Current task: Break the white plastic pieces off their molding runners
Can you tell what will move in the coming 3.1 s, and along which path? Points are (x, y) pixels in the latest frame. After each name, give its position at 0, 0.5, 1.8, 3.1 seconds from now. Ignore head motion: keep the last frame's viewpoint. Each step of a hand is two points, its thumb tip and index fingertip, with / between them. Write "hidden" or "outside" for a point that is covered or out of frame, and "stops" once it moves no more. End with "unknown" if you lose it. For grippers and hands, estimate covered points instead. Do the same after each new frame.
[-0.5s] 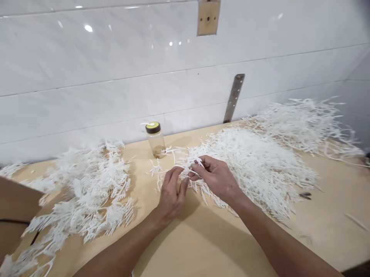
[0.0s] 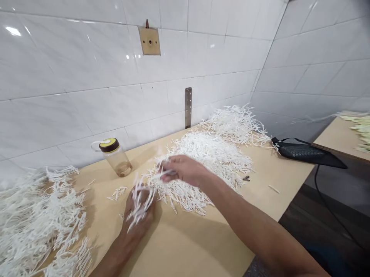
right hand: (164, 159)/(164, 165) (173, 149)/(174, 146) (153, 193)/(153, 193) (141, 217)/(135, 219)

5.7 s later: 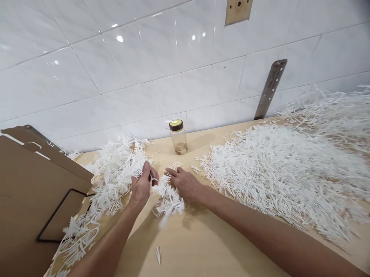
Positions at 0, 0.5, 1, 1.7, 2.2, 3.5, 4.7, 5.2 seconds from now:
white plastic runner with clusters of pieces: (167, 195) (182, 189) (176, 189) (190, 193) (194, 199) (191, 203) (191, 204) (190, 208)
left hand: (148, 161)/(152, 178) (190, 163)/(187, 175) (180, 160)/(176, 170) (193, 167)/(194, 167) (200, 167)/(199, 172) (203, 178)/(198, 181) (198, 173)/(195, 182) (198, 176)/(196, 172)
right hand: (178, 186)/(167, 182) (205, 175)/(199, 173) (210, 193)/(198, 191) (227, 176)/(217, 172) (227, 179)/(217, 174) (209, 173)/(209, 171) (207, 170)/(207, 172) (205, 171)/(205, 173)

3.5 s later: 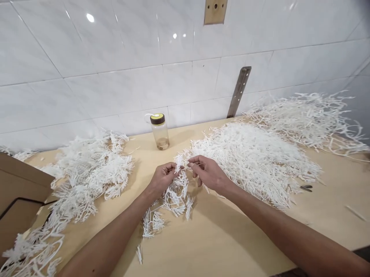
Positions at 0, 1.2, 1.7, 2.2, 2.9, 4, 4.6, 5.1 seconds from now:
white plastic runner with clusters of pieces: (173, 196) (173, 198) (172, 202) (168, 203) (170, 205) (169, 203) (171, 206) (170, 208)
left hand: (185, 171)/(180, 175) (180, 166)/(177, 175) (180, 169)/(178, 165) (179, 172)/(182, 171) (181, 176)/(184, 177) (180, 172)/(181, 174) (180, 173)/(181, 175) (179, 176)/(178, 181)
right hand: (191, 166)/(190, 165) (188, 162)/(188, 165) (187, 164)/(187, 166) (186, 167)/(185, 169) (189, 169)/(187, 171) (201, 160)/(199, 162) (188, 170)/(184, 171) (187, 172)/(185, 175)

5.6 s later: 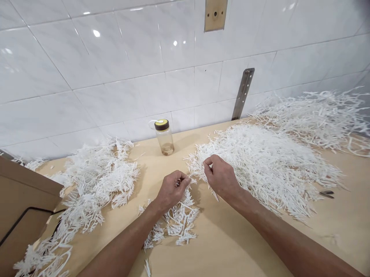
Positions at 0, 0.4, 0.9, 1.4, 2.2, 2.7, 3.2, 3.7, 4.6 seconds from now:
left hand: (188, 179)/(187, 185) (189, 178)/(188, 183) (188, 178)/(189, 183) (189, 180)/(189, 186) (188, 180)/(188, 186) (190, 176)/(190, 180) (191, 174)/(187, 179) (190, 176)/(188, 177) (191, 177)/(191, 177)
right hand: (209, 164)/(207, 167) (195, 176)/(193, 178) (196, 178)/(194, 180) (195, 177)/(193, 182) (207, 170)/(202, 174) (193, 176)/(192, 176) (193, 175)/(193, 179) (195, 173)/(197, 178) (197, 174)/(192, 174)

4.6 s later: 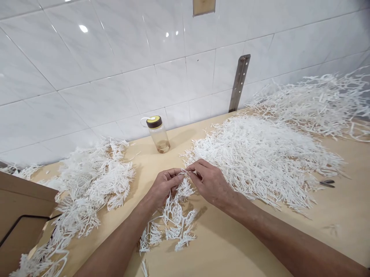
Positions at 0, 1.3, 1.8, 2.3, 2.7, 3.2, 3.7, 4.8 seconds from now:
left hand: (186, 176)/(187, 176) (190, 177)/(184, 183) (186, 182)/(180, 184) (185, 177)/(178, 187) (186, 178)/(180, 186) (187, 178)/(180, 186) (186, 174)/(180, 184) (188, 179)/(181, 189)
right hand: (192, 172)/(187, 173) (191, 176)/(188, 180) (190, 177)/(187, 181) (190, 177)/(187, 182) (189, 177)/(185, 179) (197, 171)/(195, 176) (193, 170)/(193, 175) (192, 180)/(193, 184)

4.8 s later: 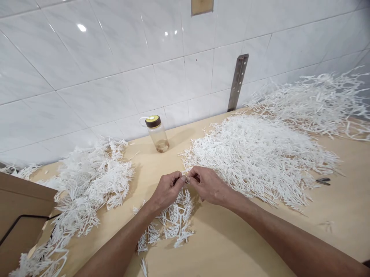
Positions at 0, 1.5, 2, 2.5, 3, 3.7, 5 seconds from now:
left hand: (187, 177)/(180, 187) (187, 178)/(183, 184) (184, 178)/(182, 185) (180, 179)/(177, 188) (182, 178)/(176, 187) (180, 171)/(176, 180) (184, 179)/(183, 186)

